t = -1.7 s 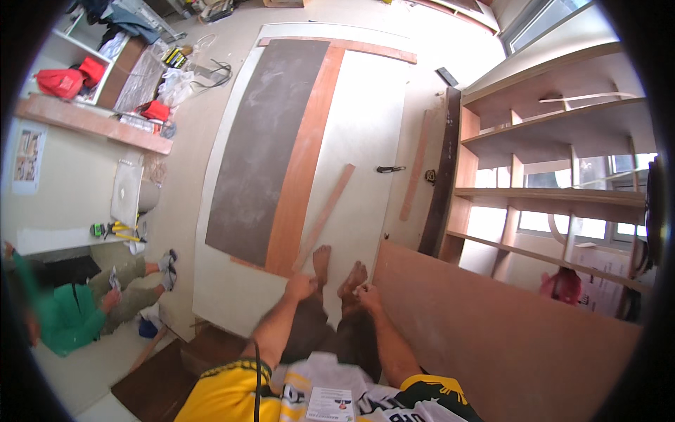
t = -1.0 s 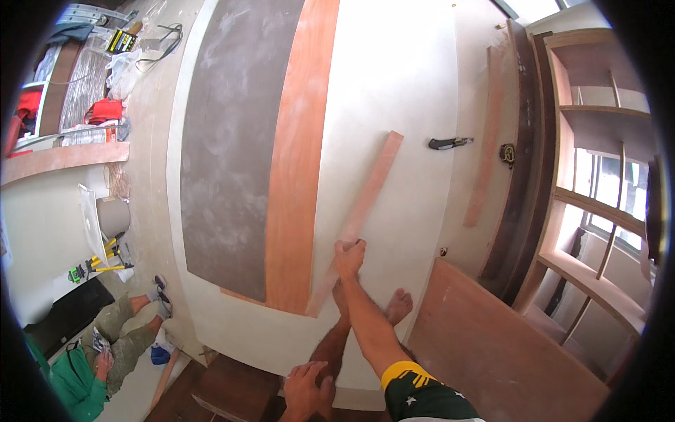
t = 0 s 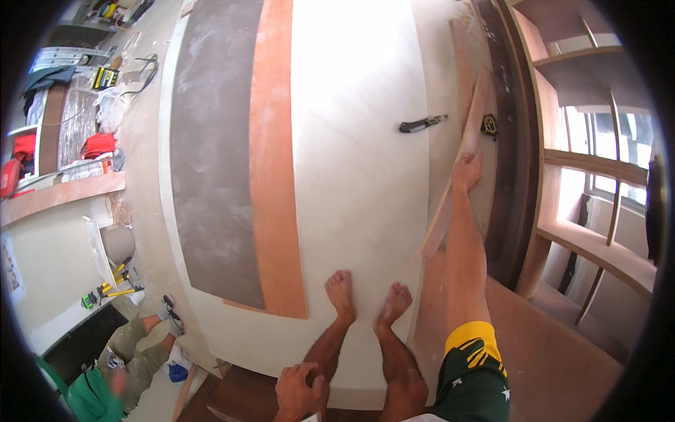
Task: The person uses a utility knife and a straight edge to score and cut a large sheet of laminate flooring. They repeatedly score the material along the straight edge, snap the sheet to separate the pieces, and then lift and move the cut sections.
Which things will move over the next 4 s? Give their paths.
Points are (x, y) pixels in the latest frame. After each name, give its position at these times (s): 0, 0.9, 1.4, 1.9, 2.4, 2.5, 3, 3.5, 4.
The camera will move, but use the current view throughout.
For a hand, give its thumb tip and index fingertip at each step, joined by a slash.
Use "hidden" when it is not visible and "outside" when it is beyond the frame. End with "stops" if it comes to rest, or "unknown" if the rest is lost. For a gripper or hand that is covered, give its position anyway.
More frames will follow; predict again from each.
thin plywood strip: (462, 164) (478, 122) stops
black utility knife: (422, 124) (422, 124) (463, 182) (494, 219) stops
right hand: (466, 155)/(477, 151) (404, 160)/(407, 139) (436, 190)/(444, 183) (420, 351)/(426, 351) unknown

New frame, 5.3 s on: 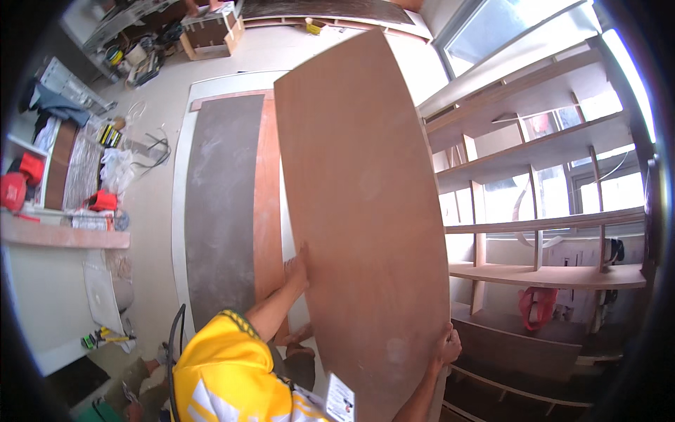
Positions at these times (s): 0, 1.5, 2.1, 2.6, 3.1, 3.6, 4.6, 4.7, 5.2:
large pinkish plywood panel: (364, 232) (325, 220) (319, 220) (330, 216) (325, 213) (312, 212) (313, 215) (311, 217) (311, 207)
left hand: (309, 240)/(318, 246) (287, 218)/(283, 218) (287, 221)/(283, 220) (296, 226)/(285, 227) (287, 212)/(276, 212) (273, 209)/(263, 206) (284, 214)/(267, 208) (282, 224)/(264, 216) (230, 318)/(216, 312)
right hand: (448, 323)/(445, 337) (374, 255)/(373, 264) (361, 255)/(365, 266) (368, 258)/(378, 269) (362, 244)/(369, 252) (349, 237)/(357, 249) (350, 239)/(357, 252) (349, 238)/(356, 251) (344, 243)/(350, 249)

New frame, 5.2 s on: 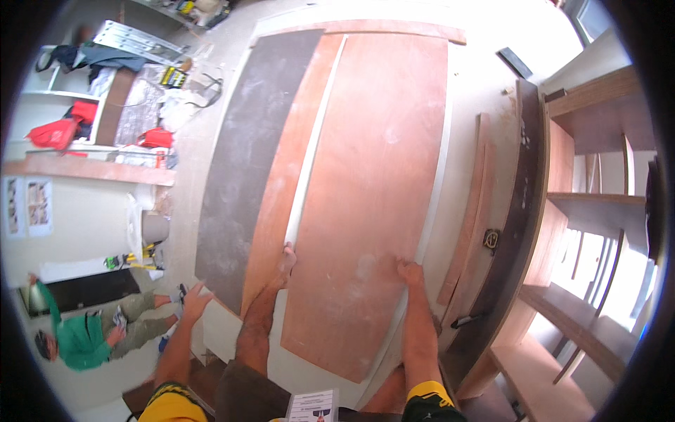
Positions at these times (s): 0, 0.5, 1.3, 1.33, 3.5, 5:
large pinkish plywood panel: (369, 190) (371, 175) stops
gray laminate sheet: (248, 158) (248, 158) (248, 158) (248, 158) (249, 62) (408, 324)
left hand: (214, 301)/(204, 288) (250, 404)/(252, 399) (265, 273)/(270, 275) (268, 271)/(272, 273) (196, 89)/(185, 93) (423, 362)/(452, 375)
right hand: (397, 256)/(406, 266) (445, 310)/(451, 305) (359, 118)/(367, 127) (354, 107)/(362, 115) (459, 32)/(459, 22) (235, 279)/(234, 283)

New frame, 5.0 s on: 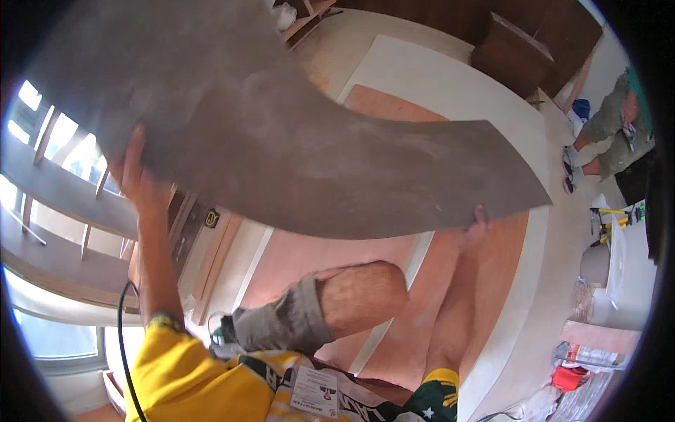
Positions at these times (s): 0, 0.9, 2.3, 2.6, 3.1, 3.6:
gray laminate sheet: (274, 148) (462, 255) (496, 390) (507, 357) stops
orange plywood panel: (464, 274) (464, 274) (464, 274) (399, 326) (431, 300) (442, 287)
left hand: (145, 126)/(144, 113) (400, 89)/(414, 89) (522, 251)/(523, 246) (404, 308)/(416, 303) (380, 373)/(403, 363) (382, 369)/(402, 362)
right hand: (478, 208)/(482, 202) (491, 389)/(491, 384) outside outside (462, 365)/(458, 378) (463, 363)/(463, 372)

